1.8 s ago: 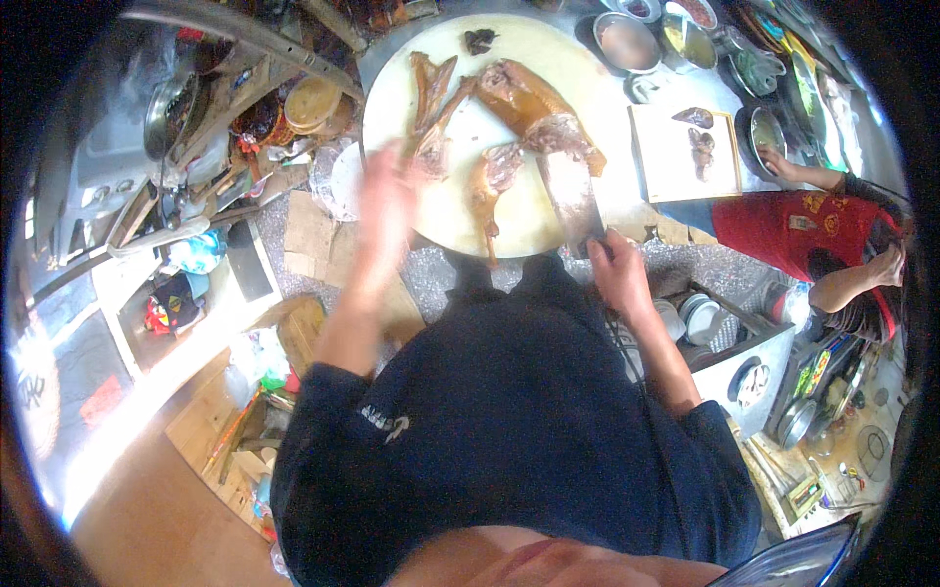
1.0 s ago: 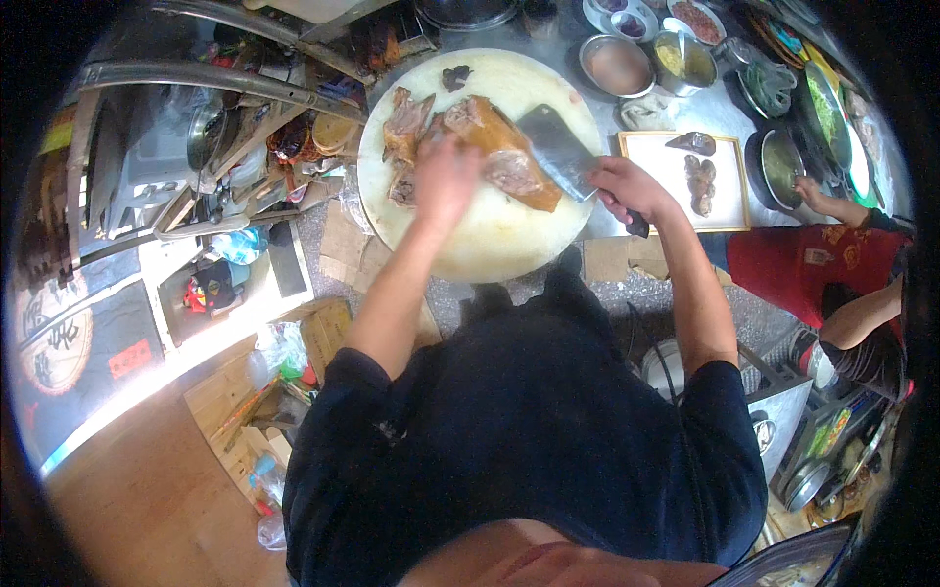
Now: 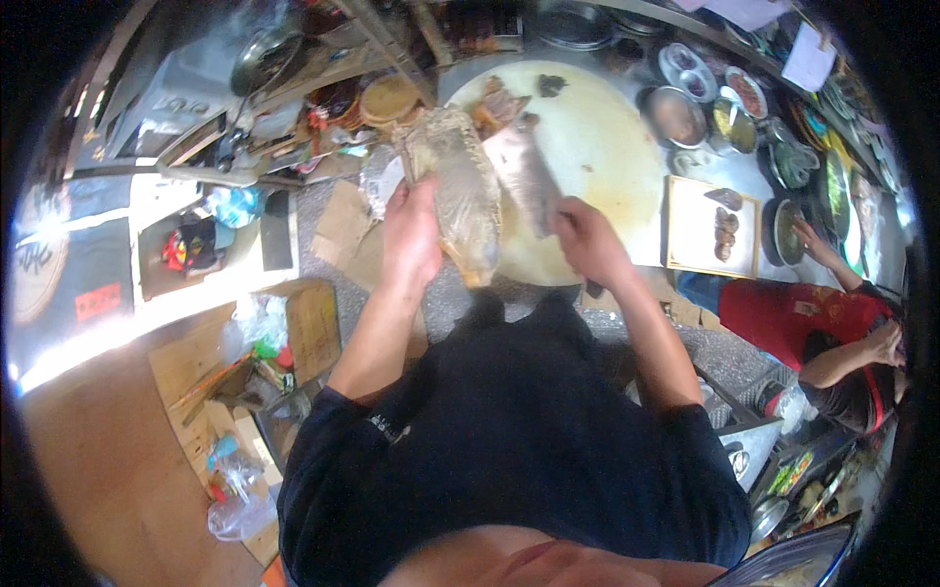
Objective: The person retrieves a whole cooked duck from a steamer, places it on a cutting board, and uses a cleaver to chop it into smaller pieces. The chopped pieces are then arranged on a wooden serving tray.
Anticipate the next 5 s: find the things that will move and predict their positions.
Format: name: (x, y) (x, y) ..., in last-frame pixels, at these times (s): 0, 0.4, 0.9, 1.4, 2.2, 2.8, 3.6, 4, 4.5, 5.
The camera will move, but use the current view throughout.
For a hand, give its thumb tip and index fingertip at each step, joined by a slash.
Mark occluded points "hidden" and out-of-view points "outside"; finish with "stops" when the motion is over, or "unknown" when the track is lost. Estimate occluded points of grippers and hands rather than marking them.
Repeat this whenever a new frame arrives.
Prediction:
steel cleaver with black handle: (524, 176) (533, 176) (530, 208) (530, 211) (661, 242) (740, 303) (561, 224) (545, 223) stops
long bony duck body section: (458, 188) (481, 196) (500, 204) (498, 199) (512, 208) (512, 208) (502, 213) (497, 210) (493, 200) (489, 193)
small dark duck morsel: hidden hidden hidden hidden (620, 173) (703, 230) hidden hidden hidden hidden
left hand: (433, 177)/(440, 168) (465, 192)/(467, 198) (472, 165)/(466, 151) (463, 153)/(460, 152) (617, 184)/(615, 182) (711, 236)/(695, 236) (483, 173)/(471, 161) (480, 165)/(469, 158) (466, 156)/(461, 152) (389, 164)/(385, 160)
right hand: (557, 216)/(555, 217) (556, 206)/(564, 207) (556, 246)/(562, 249) (556, 244)/(563, 245) (659, 288)/(651, 290) (731, 329)/(729, 337) (590, 265)/(596, 269) (565, 256)/(571, 263) stops

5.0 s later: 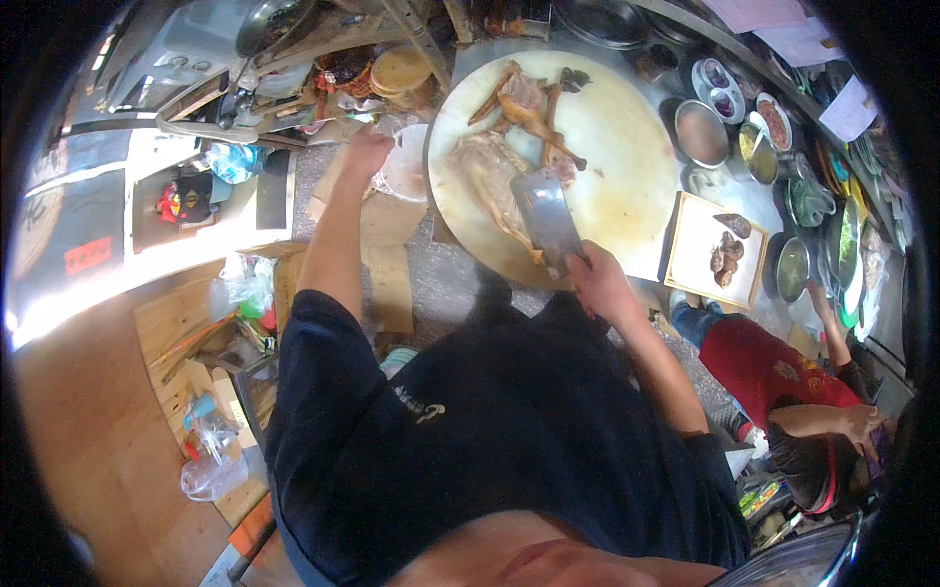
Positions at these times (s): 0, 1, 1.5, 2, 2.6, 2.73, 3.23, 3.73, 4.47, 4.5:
long bony duck body section: (492, 183) (486, 203) (484, 205) (490, 205) (487, 206) (487, 206) (484, 207) (483, 190) stops
left hand: (392, 138)/(389, 133) (467, 175)/(455, 168) (462, 177)/(450, 170) (474, 182)/(455, 175) (452, 178)/(450, 179) (453, 179)/(453, 180) (445, 175)/(447, 172) (395, 141)/(390, 137) (385, 130)/(380, 111) (387, 129)/(381, 103)

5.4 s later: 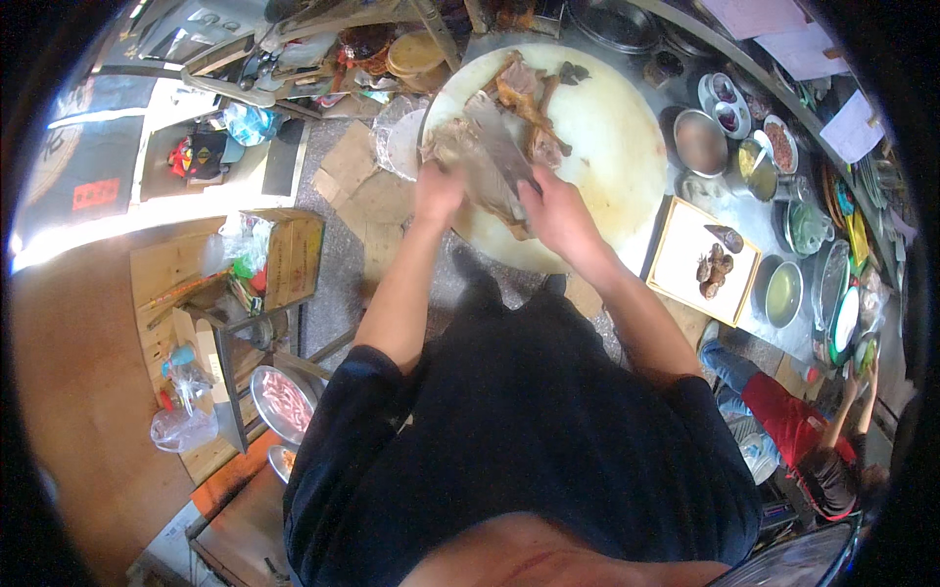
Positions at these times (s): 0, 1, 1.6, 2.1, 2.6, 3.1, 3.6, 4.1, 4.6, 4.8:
steel cleaver with black handle: (499, 144) (473, 103) (470, 145) (498, 172) (500, 169) (505, 172) (562, 176) (639, 183) (559, 170) (516, 162)
long bony duck body section: (473, 169) (479, 167) (459, 162) (471, 177) (465, 181) (458, 199) (483, 186) (600, 172) stops
brown-skinned duck breast piece: hidden hidden hidden hidden hidden hidden (496, 143) (496, 143) (485, 177) (470, 180)
left hand: (456, 167)/(447, 169) (467, 173)/(461, 175) (462, 172)/(451, 171) (484, 193)/(473, 190) (481, 196)/(467, 195) (465, 202)/(456, 195) (496, 195)/(482, 188) (569, 176)/(549, 164) (487, 197)/(480, 190) (463, 195)/(447, 185)
right hand: (522, 181)/(533, 184) (495, 141)/(510, 146) (499, 183)/(512, 186) (526, 209)/(542, 213) (526, 200)/(539, 203) (545, 226)/(552, 229) (582, 218)/(586, 225) (643, 220)/(642, 230) (587, 207)/(593, 209) (547, 197)/(552, 194)

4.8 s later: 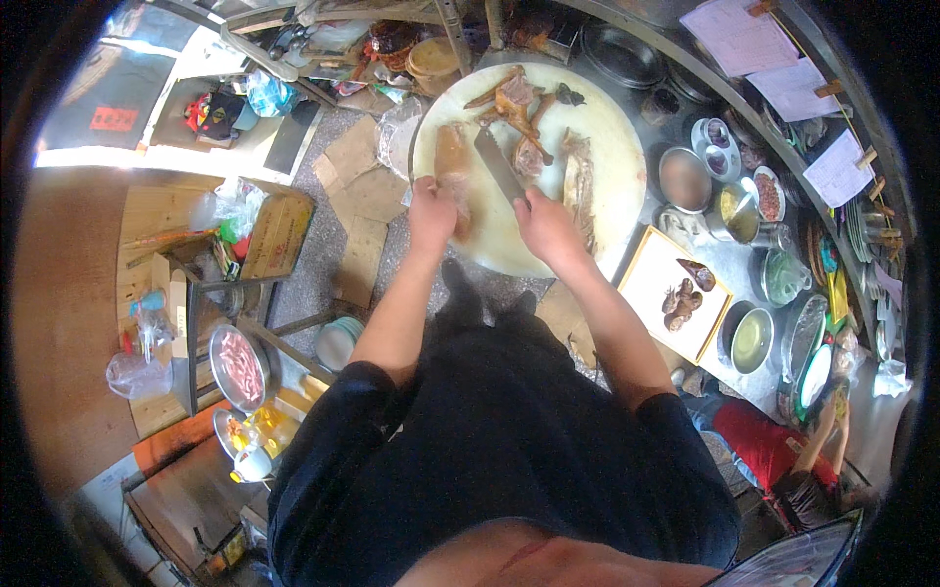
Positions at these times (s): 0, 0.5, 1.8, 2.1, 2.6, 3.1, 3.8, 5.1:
steel cleaver with black handle: (499, 166) (509, 135) (678, 257) (704, 400) (685, 411) (558, 257) (494, 191) (396, 128)
brown-skinned duck breast piece: (452, 173) (466, 182) (492, 204) (492, 204) (492, 204) (473, 197) (401, 103) (315, 101)
left hand: (445, 190)/(433, 179) (470, 188)/(461, 163) (501, 147)/(501, 130) (663, 294)/(668, 280) (666, 291)/(676, 282) (475, 195)/(462, 185) (430, 86)/(434, 82) (345, 89)/(347, 87)
right hand: (522, 202)/(529, 203) (535, 176)/(547, 181) (660, 299)/(658, 303) (677, 414)/(665, 415) (660, 429)/(648, 434) (569, 306)/(578, 292) (478, 222)/(513, 217) (390, 146)/(400, 129)

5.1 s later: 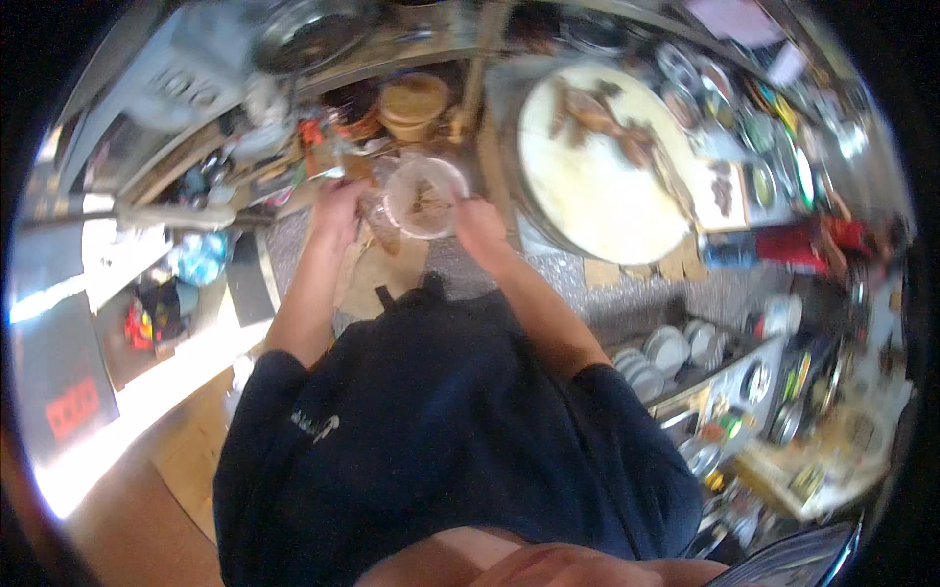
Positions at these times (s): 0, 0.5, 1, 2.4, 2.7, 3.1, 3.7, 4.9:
steel cleaver with black handle: (452, 191) (650, 219) (479, 180) (630, 154) (605, 150) (588, 119) (579, 186) (587, 212)
brown-skinned duck breast piece: (370, 208) (407, 203) (409, 211) (600, 209) (615, 206) (612, 197) (632, 219) (644, 241)
left hand: (366, 180)/(364, 177) (388, 179)/(389, 173) (390, 184)/(390, 178) (576, 183)/(567, 179) (591, 215)/(572, 203) (596, 214)/(578, 201) (598, 210)/(589, 211) (627, 247)/(618, 245)
right hand: (462, 212)/(455, 189) (636, 242)/(654, 235) (498, 219)/(502, 187) (636, 193)/(636, 202) (632, 184)/(636, 184) (630, 165)/(634, 164) (613, 199)/(617, 198) (618, 216)/(623, 210)

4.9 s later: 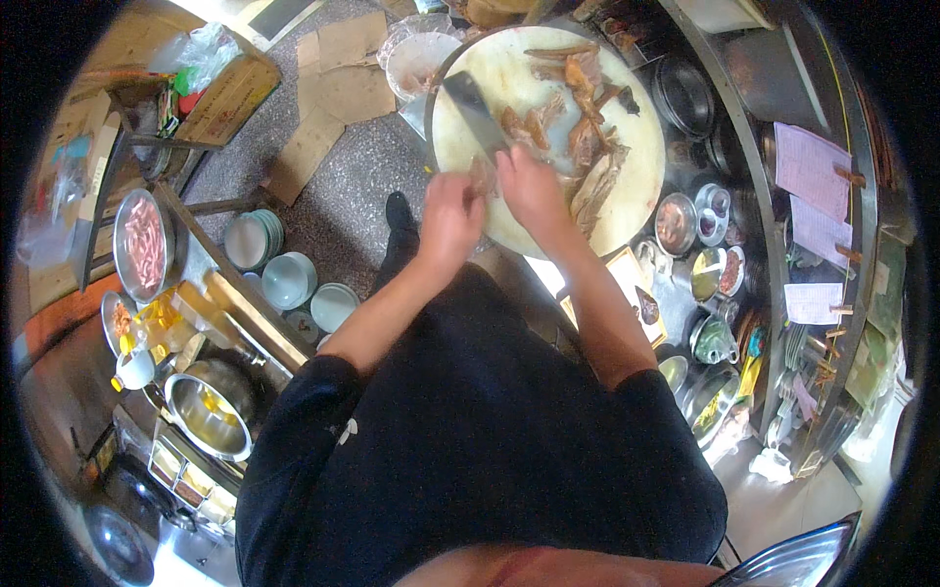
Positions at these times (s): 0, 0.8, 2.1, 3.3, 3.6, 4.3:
steel cleaver with black handle: (477, 114) (655, 184) (638, 173) (632, 190) (650, 203) (543, 194)
brown-skinned duck breast piece: (485, 173) (488, 179) (501, 166) (507, 168) (522, 158) (515, 148)
left hand: (476, 197)/(471, 183) (489, 165)/(490, 160) (502, 128)/(512, 118) (501, 156)/(518, 120) (514, 172)/(524, 129) (525, 173)/(534, 128)
right hand: (499, 155)/(512, 165) (632, 228)/(642, 221) (532, 146)/(540, 141) (609, 253)/(621, 242) (627, 244)/(639, 255) (510, 232)/(510, 242)

